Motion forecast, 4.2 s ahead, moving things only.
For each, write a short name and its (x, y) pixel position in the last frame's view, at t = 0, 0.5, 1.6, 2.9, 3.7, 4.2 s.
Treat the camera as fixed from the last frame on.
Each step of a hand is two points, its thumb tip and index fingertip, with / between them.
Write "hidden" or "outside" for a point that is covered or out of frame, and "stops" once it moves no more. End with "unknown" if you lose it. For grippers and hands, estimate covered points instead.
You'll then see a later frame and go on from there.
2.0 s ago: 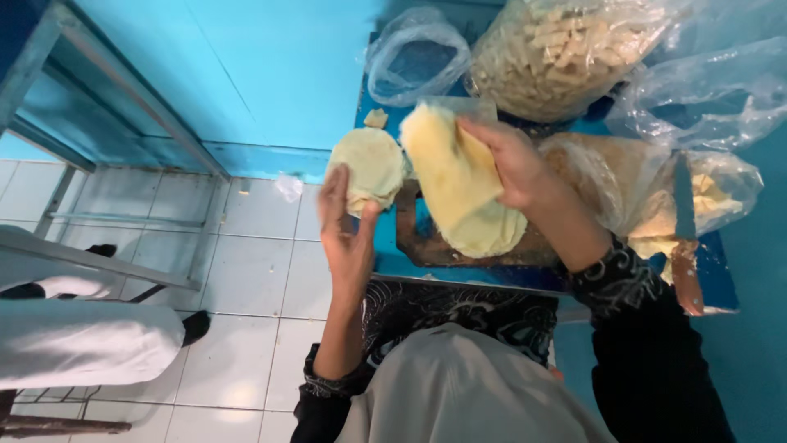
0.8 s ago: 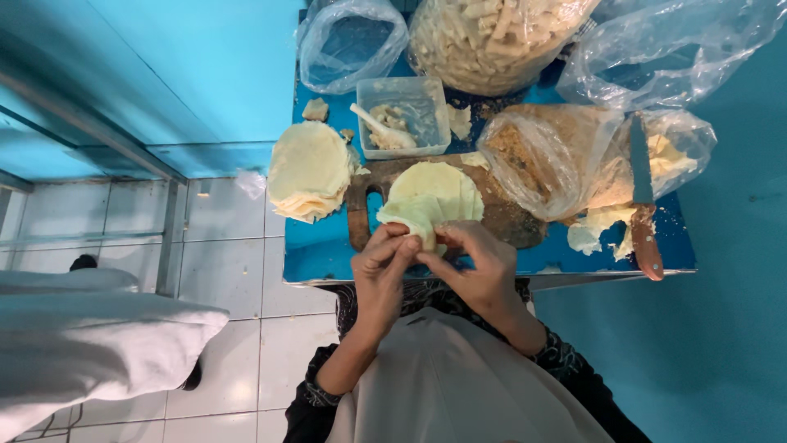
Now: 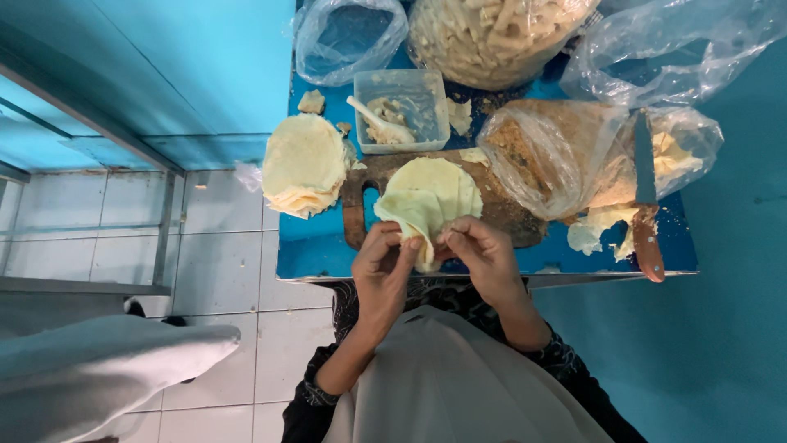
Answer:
thin round pale yellow pastry wrapper: (414, 225) (448, 243) (511, 224) (440, 279) (443, 265) (442, 260)
layered pale yellow pastry wrappers: hidden (404, 258) (317, 166) (319, 174) stops
left hand: (415, 240)/(411, 242) (397, 267)/(397, 241) (358, 207)/(359, 185) (431, 278)/(428, 275) (443, 285)/(436, 274) (437, 281)/(435, 271)
right hand: (449, 235)/(442, 234) (478, 223)/(475, 216) (511, 214)/(519, 210) (445, 258)/(450, 246) (456, 282)/(473, 256) (465, 277)/(486, 240)

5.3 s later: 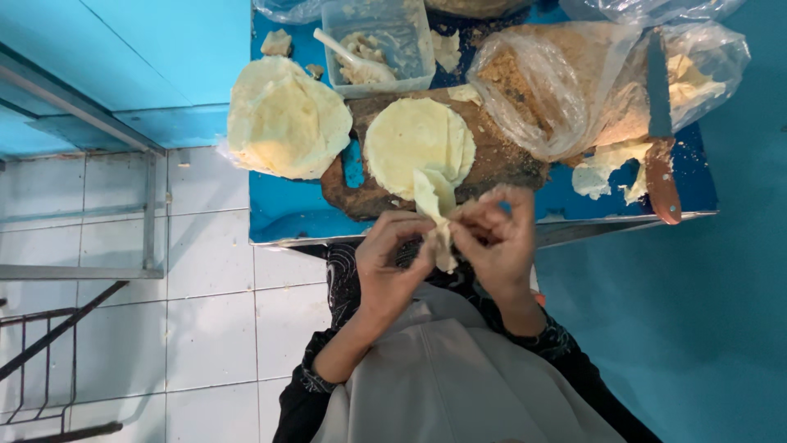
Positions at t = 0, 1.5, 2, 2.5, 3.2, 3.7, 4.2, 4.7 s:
thin round pale yellow pastry wrapper: (437, 215) (411, 252) (424, 279) (447, 221) (436, 198) (419, 199) (421, 200) (428, 203)
left hand: (430, 238)/(427, 227) (385, 222)/(406, 206) (406, 247)/(419, 247) (425, 252)/(421, 213) (421, 199)/(401, 178) (417, 212)/(415, 201) (424, 227)/(423, 217) (427, 230)/(424, 221)
right hand: (453, 229)/(489, 200) (452, 234)/(483, 178) (449, 263)/(454, 199) (470, 180)/(484, 150) (459, 201)/(461, 179) (435, 228)/(433, 202) (440, 225)/(441, 213) (451, 215)/(454, 208)

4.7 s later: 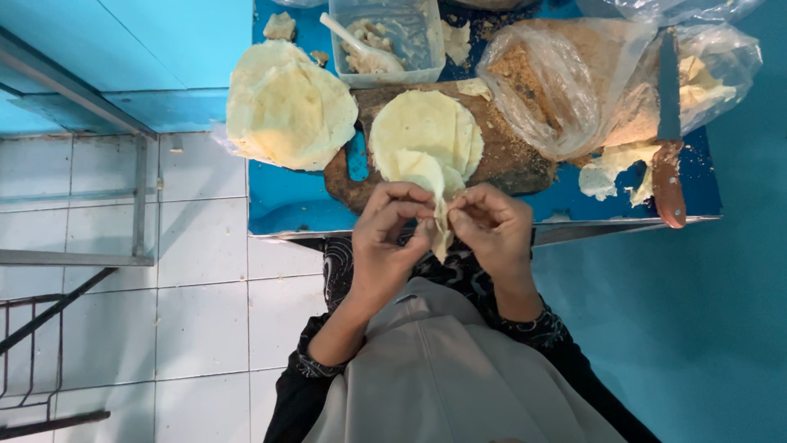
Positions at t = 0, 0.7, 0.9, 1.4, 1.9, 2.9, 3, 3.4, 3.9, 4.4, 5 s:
thin round pale yellow pastry wrapper: (433, 197) (440, 223) (435, 228) (445, 247) (385, 257) (312, 247) (316, 239) (427, 198) (440, 148) (434, 143) (424, 144)
thin round pale yellow pastry wrapper: hidden hidden hidden hidden (519, 238) (421, 141) (423, 135) (423, 135) hidden hidden hidden
left hand: (431, 224)/(429, 215) (432, 220)/(414, 220) (410, 211)/(394, 217) (414, 241)/(391, 205) (340, 245)/(344, 229) (300, 231)/(309, 221) (315, 229)/(323, 211) (399, 172)/(401, 176) (410, 110)/(404, 102) (383, 113)/(382, 103) (298, 154)/(310, 121)
right hand: (455, 209)/(458, 203) (462, 225)/(464, 217) (505, 209)/(487, 197) (476, 224)/(468, 200) (531, 227)/(530, 198) (434, 184)/(419, 165) (438, 183)/(423, 160) (459, 177)/(450, 141) (455, 99)/(460, 55) (467, 100)/(470, 60) (468, 145)/(469, 110)

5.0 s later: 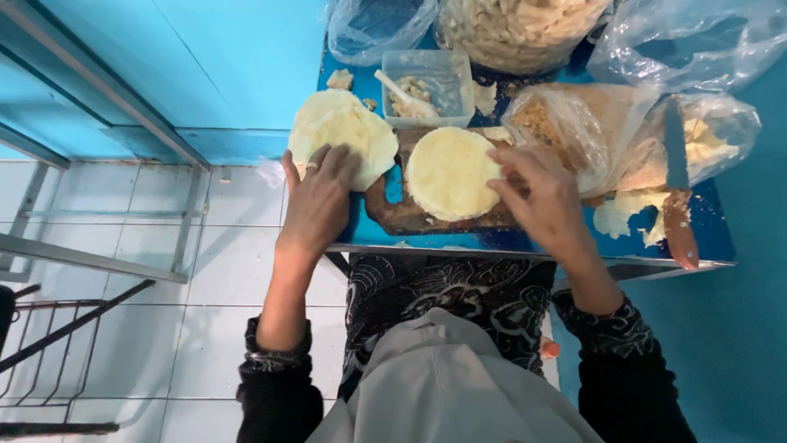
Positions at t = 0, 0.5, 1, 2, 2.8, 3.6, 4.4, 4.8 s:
layered pale yellow pastry wrappers: (342, 135) (357, 121) (436, 192) (466, 251) (443, 256) (450, 254) (464, 277) (474, 275)
left hand: (340, 184)/(355, 157) (314, 104)/(326, 99) (444, 239)/(443, 202) (421, 257)/(430, 247) (399, 239)/(446, 216) (411, 255)/(442, 211) (437, 264)/(444, 261) (443, 275)/(452, 272)
right hand: (492, 183)/(494, 153) (467, 189)/(464, 163) (466, 224)/(467, 181) (496, 250)/(501, 218) (439, 304)/(452, 268) (445, 299)/(458, 276) (484, 282)/(523, 264) (490, 276)/(499, 230)

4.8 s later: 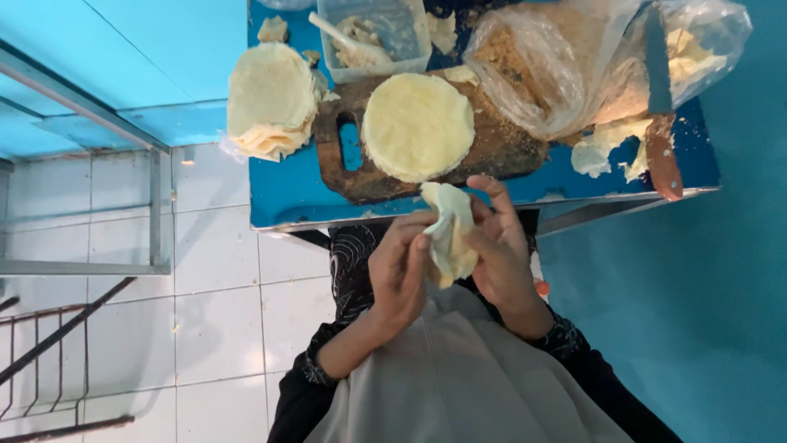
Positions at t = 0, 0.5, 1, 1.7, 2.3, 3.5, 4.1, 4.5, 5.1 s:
layered pale yellow pastry wrappers: (449, 234) (467, 217) (484, 209) (447, 140) (493, 141) hidden (294, 135) stops
thin round pale yellow pastry wrapper: hidden hidden (406, 222) (381, 233) (359, 222) (332, 159) (359, 166) (420, 161) (437, 207)
left hand: (419, 236)/(428, 231) (422, 224)/(432, 205) (367, 208)/(395, 204) (382, 185)/(402, 159) (360, 162)/(362, 122) (308, 122)/(326, 98) (319, 126)/(345, 118) (361, 155)/(371, 142) (431, 212)/(426, 201)
right hand: (467, 231)/(473, 180) (469, 216)/(499, 178) (516, 192)/(518, 152) (476, 102)/(470, 54) (532, 124)/(539, 91) (375, 282)/(357, 261) (407, 203)/(397, 191) (471, 148)/(466, 148) (437, 205)/(446, 196)

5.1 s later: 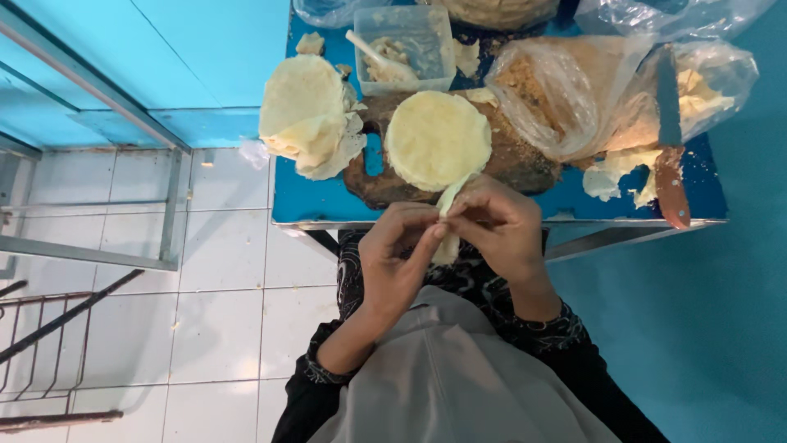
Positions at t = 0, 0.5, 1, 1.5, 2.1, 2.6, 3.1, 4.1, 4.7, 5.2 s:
thin round pale yellow pastry wrapper: (448, 221) (452, 227) (450, 218) (442, 232) (380, 194) (294, 222) (304, 217) (427, 130) (438, 140) (439, 142)
thin round pale yellow pastry wrapper: hidden hidden hidden hidden (487, 180) (446, 120) (437, 141) (438, 180) hidden hidden
left hand: (441, 225)/(437, 214) (444, 239)/(444, 230) (440, 235)/(440, 222) (425, 231)/(430, 227) (316, 201)/(316, 198) (250, 214)/(257, 211) (271, 209)/(273, 210) (413, 104)/(408, 101) (404, 165)/(410, 157) (407, 183)/(411, 166)
right hand: (447, 220)/(457, 212) (464, 231)/(469, 210) (461, 234)/(471, 221) (456, 228)/(461, 206) (540, 154)/(527, 138) (485, 79)/(476, 71) (466, 133)/(468, 90) (470, 129)/(437, 104) (480, 160)/(466, 154) (482, 168)/(467, 159)

